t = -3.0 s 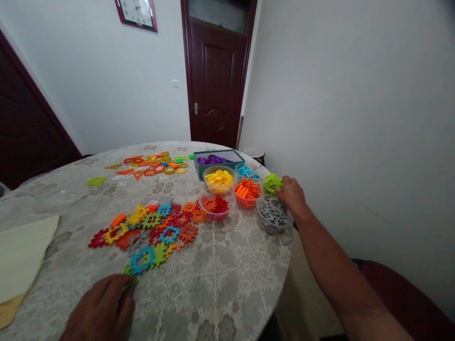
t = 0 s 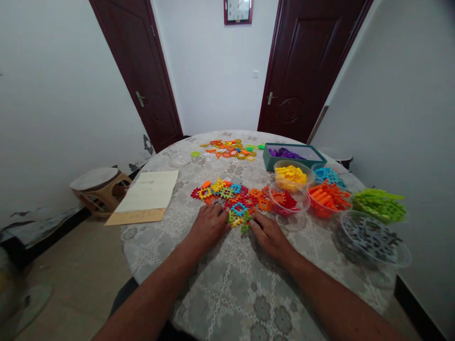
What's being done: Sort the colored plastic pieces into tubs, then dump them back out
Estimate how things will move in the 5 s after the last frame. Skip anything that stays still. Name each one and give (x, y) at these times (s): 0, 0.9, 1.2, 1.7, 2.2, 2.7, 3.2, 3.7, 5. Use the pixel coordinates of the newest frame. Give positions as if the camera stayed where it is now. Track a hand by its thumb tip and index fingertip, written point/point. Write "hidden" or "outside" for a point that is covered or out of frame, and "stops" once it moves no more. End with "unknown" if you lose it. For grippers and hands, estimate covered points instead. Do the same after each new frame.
bunch of green plastic gear pieces: (245, 224) (242, 224) (246, 223) (241, 220) (250, 213) (364, 176) (383, 193) (373, 193) hidden
left hand: (228, 225)/(228, 219) (233, 216)/(235, 221) (225, 197)/(227, 195) (220, 193)/(220, 194) (246, 211)/(243, 213) (241, 215)/(239, 218) (240, 215)/(239, 218) (240, 216)/(239, 219) (232, 217)/(236, 210)
right hand: (251, 222)/(253, 231) (249, 224)/(250, 227) (249, 223)/(249, 222) (248, 222)/(247, 217) (253, 215)/(255, 210) (367, 183)/(362, 172) (397, 196)/(384, 187) (395, 201)/(381, 191) (253, 225)/(247, 213)

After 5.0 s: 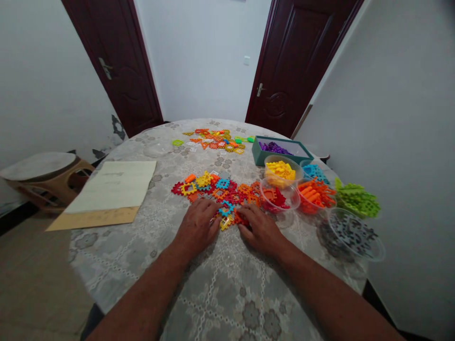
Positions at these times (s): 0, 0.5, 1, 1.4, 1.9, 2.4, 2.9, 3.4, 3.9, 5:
bunch of red plastic gear pieces: hidden hidden hidden hidden hidden (208, 207) (214, 206) (203, 204) (193, 199) (207, 203)
blue plastic toothed square: (227, 208) (227, 208) (228, 231) (226, 243) stops
left hand: (220, 216)/(224, 209) (220, 222)/(222, 218) (211, 209)/(214, 208) (230, 219)/(228, 225) (213, 204)/(212, 200) (210, 205)/(205, 200) (215, 205)/(215, 202) (204, 203)/(201, 197) (193, 205)/(189, 193) (211, 212)/(210, 197)
right hand: (242, 224)/(236, 211) (247, 214)/(246, 216) (245, 223)/(242, 220) (241, 222)/(238, 217) (238, 222)/(228, 207) (237, 206)/(231, 206) (223, 215)/(217, 212) (225, 216)/(215, 211) (215, 223)/(213, 219) (229, 205)/(231, 190)

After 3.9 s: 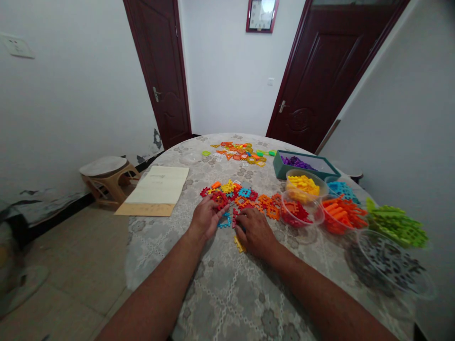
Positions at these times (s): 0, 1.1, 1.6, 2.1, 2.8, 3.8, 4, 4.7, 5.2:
bunch of red plastic gear pieces: (220, 201) (232, 206) (227, 203) (223, 200) (224, 200) (236, 209) (235, 210) (225, 203) (224, 201)
left hand: (220, 206)/(217, 196) (235, 214)/(235, 201) (229, 212)/(228, 197) (225, 208)/(223, 195) (226, 206)/(223, 195) (238, 214)/(237, 200) (239, 217)/(237, 199) (225, 205)/(222, 192) (225, 207)/(221, 194)
right hand: (237, 227)/(236, 222) (251, 211)/(253, 198) (238, 228)/(233, 216) (254, 218)/(249, 211) (266, 214)/(262, 212) (243, 221)/(241, 204) (241, 223)/(238, 204) (242, 203)/(245, 196) (261, 206)/(259, 202)

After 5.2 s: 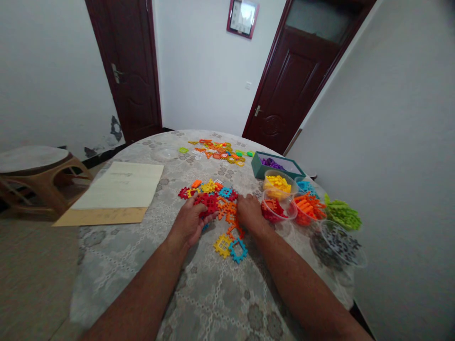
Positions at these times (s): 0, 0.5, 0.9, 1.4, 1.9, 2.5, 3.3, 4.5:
bunch of red plastic gear pieces: (208, 203) (210, 203) (214, 205) (222, 211) (226, 213) (250, 205) (273, 205) (279, 208)
left hand: (209, 209)/(205, 195) (211, 208)/(209, 196) (217, 212)/(216, 198) (228, 220)/(226, 199) (231, 225)/(226, 194) (237, 221)/(229, 195) (223, 214)/(226, 210) (255, 206)/(261, 199)
right hand: (242, 206)/(240, 202) (244, 214)/(242, 212) (240, 212)/(238, 196) (226, 225)/(224, 205) (231, 219)/(228, 202) (252, 213)/(251, 204) (283, 197)/(287, 195) (247, 254)/(243, 256)

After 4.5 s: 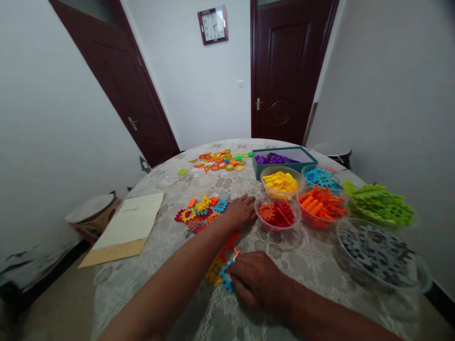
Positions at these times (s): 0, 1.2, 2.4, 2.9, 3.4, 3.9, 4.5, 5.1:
gray plastic gear piece: hidden (235, 226) (235, 220) (233, 220) (235, 220) (237, 221) (228, 222) (382, 233)
blue plastic toothed square: (228, 275) (228, 275) (228, 275) (232, 286) (216, 249) (206, 242) (207, 244) (202, 241)
yellow plastic lattice square: (215, 272) (215, 272) (215, 272) (208, 265) (202, 259) (196, 254) (198, 257) (198, 254)
left hand: (255, 215)/(262, 204) (220, 250)/(224, 240) (219, 248)/(225, 242) (227, 303)/(231, 277) (209, 262)/(217, 252) (202, 254)/(202, 232) (203, 255)/(204, 236) (200, 252)/(200, 232)
right hand: (236, 282)/(232, 284) (240, 243)/(236, 229) (241, 226)/(238, 219) (239, 226)/(234, 217) (239, 225)/(233, 217) (236, 225)/(230, 217) (230, 225)/(223, 219) (380, 235)/(369, 226)

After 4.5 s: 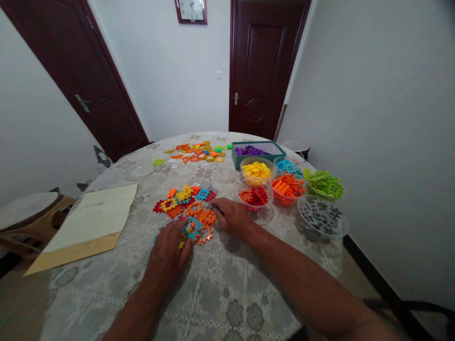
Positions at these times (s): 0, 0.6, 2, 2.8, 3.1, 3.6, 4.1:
gray plastic gear piece: (213, 207) (326, 202) hidden hidden hidden hidden hidden
blue plastic toothed square: (192, 228) (188, 226) (210, 218) (207, 223) (208, 222) (214, 213) (215, 213)
blue plastic toothed square: hidden hidden (167, 242) (202, 228) (205, 225) (213, 215) (214, 214)
left hand: (188, 239)/(189, 221) (186, 236)/(185, 217) (167, 250)/(165, 232) (207, 233)/(203, 214) (200, 228)/(202, 216) (198, 202)/(207, 193) (199, 204)/(205, 195)
right hand: (214, 209)/(207, 204) (325, 203)/(319, 198) (208, 214)/(209, 218) (200, 225)/(197, 223) (203, 220)/(202, 220) (213, 207)/(214, 208) (215, 205)/(214, 206)

